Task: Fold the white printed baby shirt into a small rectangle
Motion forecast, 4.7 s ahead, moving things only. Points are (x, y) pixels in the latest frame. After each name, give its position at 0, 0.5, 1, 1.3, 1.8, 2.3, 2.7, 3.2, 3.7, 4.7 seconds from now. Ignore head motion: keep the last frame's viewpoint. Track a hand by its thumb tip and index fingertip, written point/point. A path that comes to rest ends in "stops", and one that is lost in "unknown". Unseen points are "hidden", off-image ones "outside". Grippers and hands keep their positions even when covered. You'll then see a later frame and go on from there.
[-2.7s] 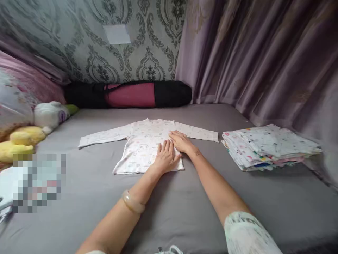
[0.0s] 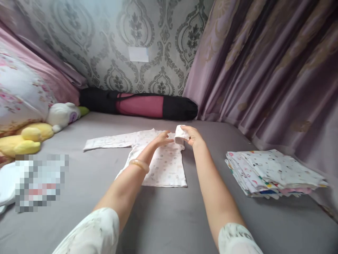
left hand: (174, 140)/(172, 133) (146, 133)/(147, 135) (149, 140)/(151, 137) (146, 140)/(149, 134) (144, 143)/(147, 143) (137, 140)/(141, 138) (136, 139)/(138, 136) (135, 139)/(138, 136) (134, 139)/(136, 136) (113, 137)/(114, 137)
right hand: (180, 127)/(181, 126) (155, 133)/(160, 130) (168, 134)/(165, 133) (170, 140)/(174, 135) (169, 141)/(175, 136) (167, 141)/(175, 136) (158, 140)/(161, 134) (151, 139)/(155, 133) (141, 138)/(143, 138) (161, 135)/(165, 131)

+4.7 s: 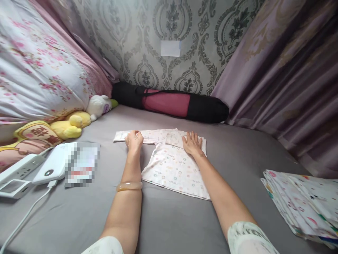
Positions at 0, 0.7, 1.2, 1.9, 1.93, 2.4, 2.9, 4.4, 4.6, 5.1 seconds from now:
left hand: (139, 133)/(139, 132) (124, 138)/(115, 138) (124, 132)/(122, 131) (146, 116)/(143, 115) (149, 117)/(146, 115) (174, 124)/(175, 126) (166, 139)/(165, 134) (171, 140)/(169, 135) (171, 140)/(168, 135) (165, 149)/(164, 141)
right hand: (184, 136)/(188, 132) (159, 137)/(158, 135) (157, 139)/(160, 136) (172, 127)/(169, 128) (174, 128)/(172, 129) (187, 132)/(183, 138) (192, 141)/(193, 131) (183, 143)/(187, 137) (183, 142)/(186, 137) (191, 150)/(194, 143)

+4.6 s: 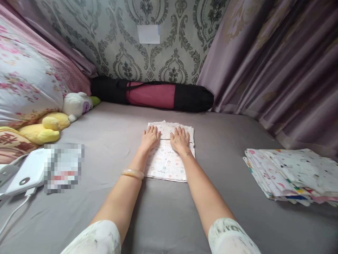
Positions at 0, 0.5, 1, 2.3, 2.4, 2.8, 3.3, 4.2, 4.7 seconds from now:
white printed baby shirt: (168, 150) (168, 150) (167, 152) (168, 150) (168, 149) (168, 153) (168, 166) (170, 146) (171, 144)
left hand: (160, 132)/(157, 128) (153, 142)/(153, 134) (153, 156)/(155, 144) (147, 164)/(148, 166) (148, 163)/(149, 165) (136, 169)/(145, 167) (126, 188)/(142, 188) (145, 136)/(146, 137) (148, 134)/(150, 131)
right hand: (172, 133)/(175, 128) (180, 140)/(182, 133) (177, 157)/(178, 145) (185, 179)/(185, 172) (191, 174)/(186, 172) (198, 173)/(184, 170) (210, 192)/(191, 190) (195, 137)/(194, 140) (195, 136)/(196, 138)

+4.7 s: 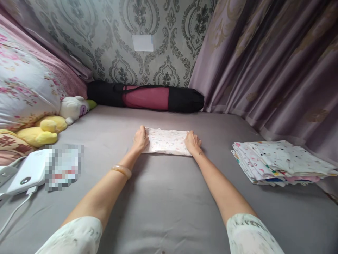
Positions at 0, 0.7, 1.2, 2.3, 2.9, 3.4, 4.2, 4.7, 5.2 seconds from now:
left hand: (144, 133)/(146, 131) (143, 141)/(138, 145) (142, 152)/(137, 154) (164, 140)/(162, 133) (157, 137)/(151, 132) (152, 136)/(145, 132) (158, 138)/(154, 133) (163, 139)/(159, 132) (163, 140)/(162, 133)
right hand: (189, 134)/(189, 135) (191, 142)/(192, 150) (189, 153)/(194, 158) (166, 140)/(166, 133) (174, 139)/(178, 133) (179, 138)/(185, 133) unknown

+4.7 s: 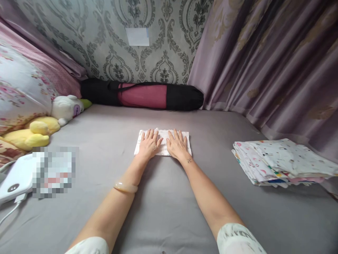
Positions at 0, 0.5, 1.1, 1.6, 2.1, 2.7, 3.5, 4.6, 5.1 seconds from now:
left hand: (160, 139)/(157, 132) (161, 140)/(160, 133) (161, 141)/(161, 135) (140, 132)/(143, 126) (134, 131)/(135, 126) (131, 132)/(131, 127) (148, 138)/(153, 132) (158, 140)/(157, 133) (154, 135)/(152, 129)
right hand: (167, 139)/(169, 132) (168, 140)/(169, 133) (165, 141)/(165, 133) (155, 141)/(157, 134) (146, 138)/(149, 132) (138, 138)/(141, 131) (151, 139)/(152, 133) (169, 138)/(171, 131) (177, 135)/(180, 128)

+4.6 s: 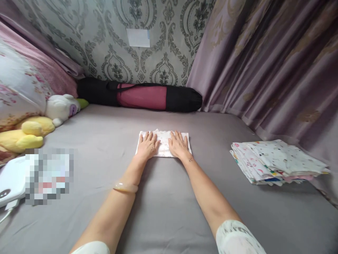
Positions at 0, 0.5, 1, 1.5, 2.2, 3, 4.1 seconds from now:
white printed baby shirt: (164, 144) (165, 144) (165, 144) (164, 144) (170, 119) (165, 138) (166, 140)
left hand: (159, 141)/(157, 134) (155, 136)/(153, 130) (151, 135)/(152, 134) (148, 136)/(149, 135) (146, 115)/(149, 115) (156, 135)/(159, 129) (159, 134)/(155, 129)
right hand: (170, 139)/(171, 132) (177, 136)/(180, 129) (180, 136)/(180, 134) (185, 136)/(180, 133) (194, 124)/(187, 122) (175, 131)/(173, 125) (175, 135)/(177, 130)

